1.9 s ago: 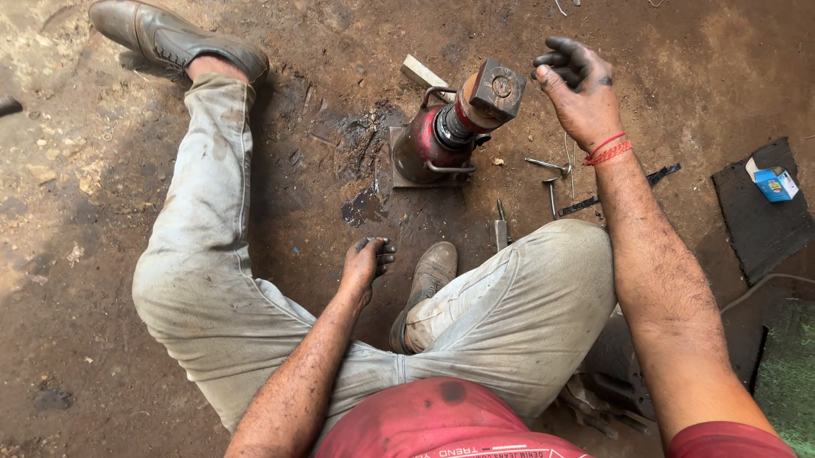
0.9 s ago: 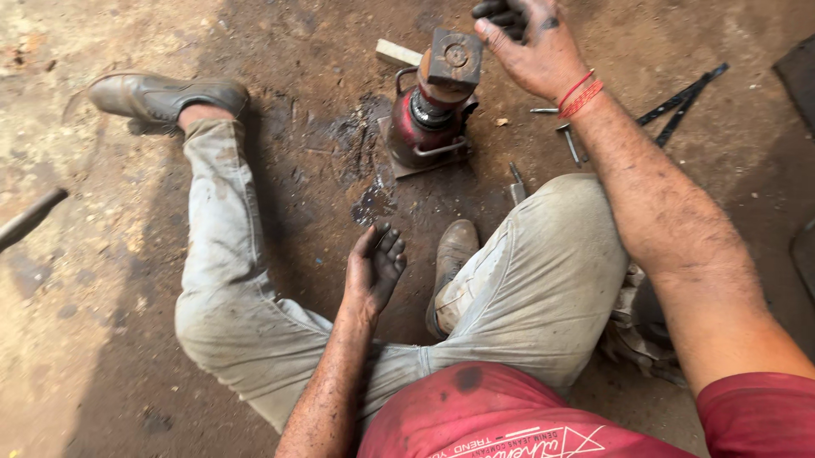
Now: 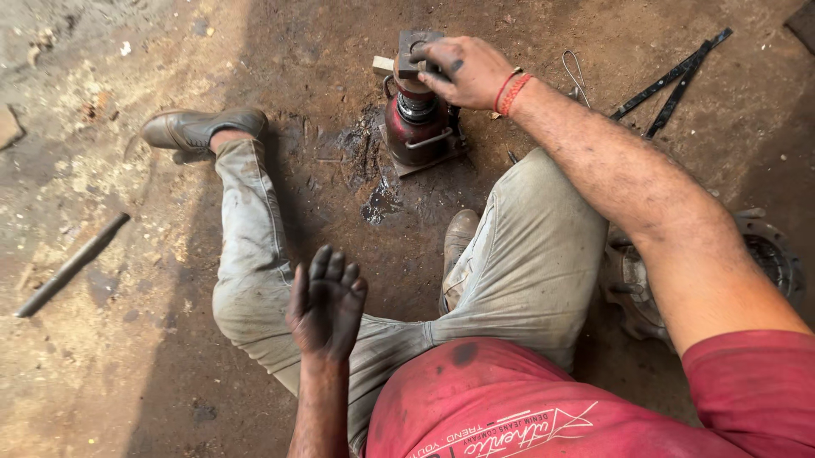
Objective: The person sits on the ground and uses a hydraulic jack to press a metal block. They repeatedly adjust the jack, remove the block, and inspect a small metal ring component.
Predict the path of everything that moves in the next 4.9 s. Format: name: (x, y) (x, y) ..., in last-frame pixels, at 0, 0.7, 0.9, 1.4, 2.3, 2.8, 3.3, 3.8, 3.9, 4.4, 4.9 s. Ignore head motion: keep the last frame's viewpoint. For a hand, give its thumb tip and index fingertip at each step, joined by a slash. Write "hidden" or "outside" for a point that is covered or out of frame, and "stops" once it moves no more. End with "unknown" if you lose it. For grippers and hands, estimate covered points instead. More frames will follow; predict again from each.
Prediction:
red hydraulic bottle jack: (418, 112) (420, 117) (424, 117) (418, 114) (415, 106) (415, 106) (415, 106) (415, 106) (415, 106) (433, 93) (439, 102)
left hand: (297, 268)/(325, 249) (227, 376)/(250, 349) (138, 417)/(176, 379) unknown
right hand: (419, 79)/(415, 57) (412, 106)/(407, 93) (414, 109)/(412, 93) (418, 120)/(418, 109) (471, 193)/(460, 187) (513, 226)/(490, 208) (491, 221)/(492, 214) (460, 129)/(464, 109) (440, 63)/(442, 45) (452, 26)/(438, 38) (458, 36)/(444, 45)

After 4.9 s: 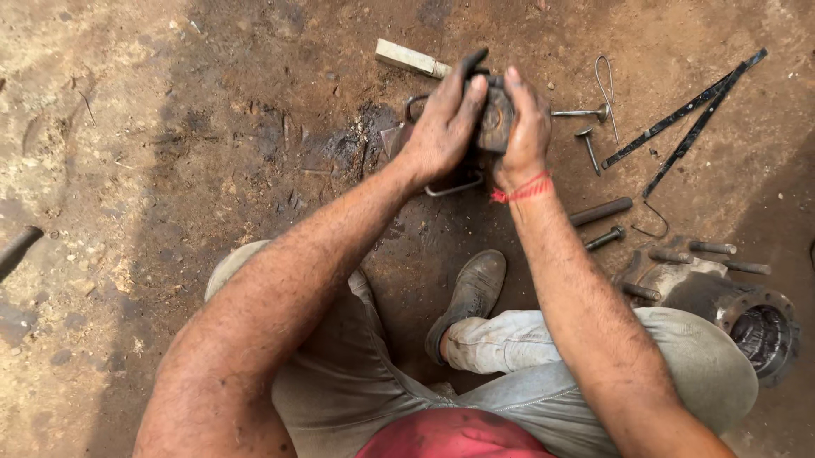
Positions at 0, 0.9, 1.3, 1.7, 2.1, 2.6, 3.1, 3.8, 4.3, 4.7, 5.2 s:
red hydraulic bottle jack: (469, 137) (450, 142) (439, 142) (422, 139) (432, 136) (439, 137) stops
left hand: (480, 79)/(477, 49) (459, 72)/(466, 48) (436, 64)/(436, 38) (390, 158)/(401, 103) (422, 150)/(413, 110) (417, 156)/(423, 116) (420, 140)/(428, 127) (411, 144)/(419, 135) (414, 136)/(416, 134) stops
right hand: (516, 73)/(494, 79) (496, 65)/(469, 72) (514, 83)/(489, 71) (434, 171)/(471, 107) (416, 161)/(475, 98) (420, 160)/(468, 110) (429, 164)/(465, 116) (439, 168)/(458, 117) (420, 160)/(462, 111) (423, 163)/(465, 106) (428, 167)/(455, 115)

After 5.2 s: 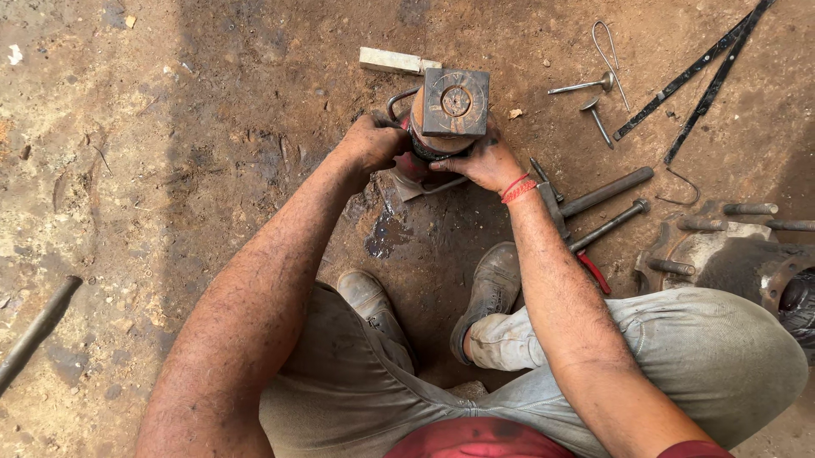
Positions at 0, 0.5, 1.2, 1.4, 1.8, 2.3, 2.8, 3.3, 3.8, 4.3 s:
left hand: (411, 141)/(406, 139) (414, 145)/(404, 139) (397, 152)/(389, 141) (401, 165)/(388, 99) (415, 177)/(405, 97) (417, 173)/(403, 95) (424, 174)/(404, 96) (419, 173)/(413, 113) (415, 171)/(413, 129) (428, 173)/(416, 95)
right hand: (425, 168)/(446, 111) (427, 169)/(445, 103) (432, 171)/(454, 92) (446, 158)/(466, 75) (501, 91)/(517, 35) (463, 134)/(457, 110) (468, 134)/(446, 117) (479, 130)/(462, 112) (459, 135)/(439, 120) (480, 156)/(481, 141)

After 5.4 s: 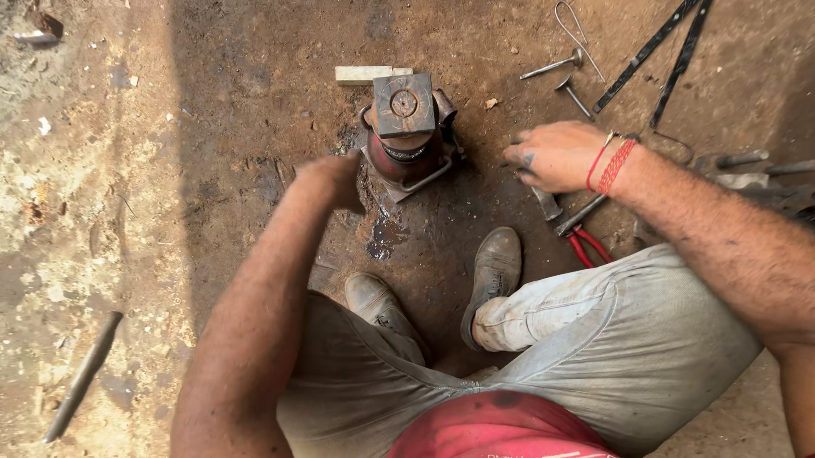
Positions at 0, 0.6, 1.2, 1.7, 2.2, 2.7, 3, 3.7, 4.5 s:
left hand: (361, 217)/(353, 155) (423, 223)/(422, 206) (451, 251)/(457, 229) (460, 251)/(464, 219) (451, 244)/(461, 214) (439, 250)/(440, 234) (424, 254)/(414, 230) (399, 257)/(410, 225) (434, 257)/(424, 244)
right hand: (525, 178)/(514, 161) (550, 161)/(544, 141) (554, 155)/(549, 133) (530, 151)/(521, 136) (523, 126)/(513, 102) (508, 192)/(503, 168) (483, 204)/(471, 184) (433, 292)/(440, 283) (477, 279)/(468, 265)

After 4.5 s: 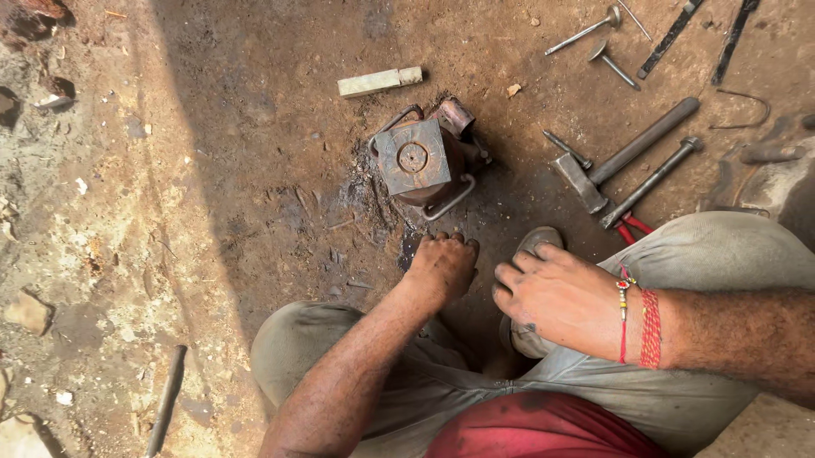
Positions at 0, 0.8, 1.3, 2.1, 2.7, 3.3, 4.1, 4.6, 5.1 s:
left hand: (473, 276)/(462, 261) (461, 284)/(452, 261) (460, 276)/(462, 250) (437, 275)/(440, 248) (460, 255)/(436, 212) (477, 251)/(461, 228) (489, 272)/(486, 266) (535, 258)/(538, 239) (573, 241)/(566, 222)
right hand: (525, 315)/(513, 298) (512, 315)/(514, 303) (511, 308)/(509, 294) (472, 319)/(481, 309) (506, 316)/(509, 304) (525, 299)/(516, 284) (538, 270)/(528, 254) (584, 182)/(577, 152) (552, 178)/(539, 138)

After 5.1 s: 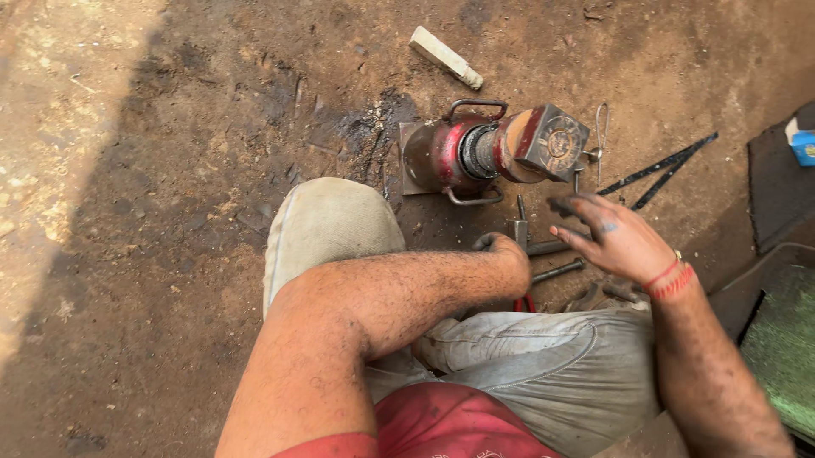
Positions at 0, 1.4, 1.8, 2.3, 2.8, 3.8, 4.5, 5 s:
left hand: (503, 289)/(500, 272) (484, 290)/(487, 275) (488, 294)/(490, 280) (492, 292)/(493, 277) (496, 290)/(498, 273) (488, 292)/(486, 278) (488, 291)/(483, 277) (491, 294)/(490, 278)
right hand: (556, 235)/(560, 202) (458, 165)/(490, 148) (462, 166)/(498, 146) (469, 177)/(497, 151) (472, 178)/(500, 150) (480, 185)/(486, 157) (501, 192)/(502, 161) (483, 196)/(501, 178)

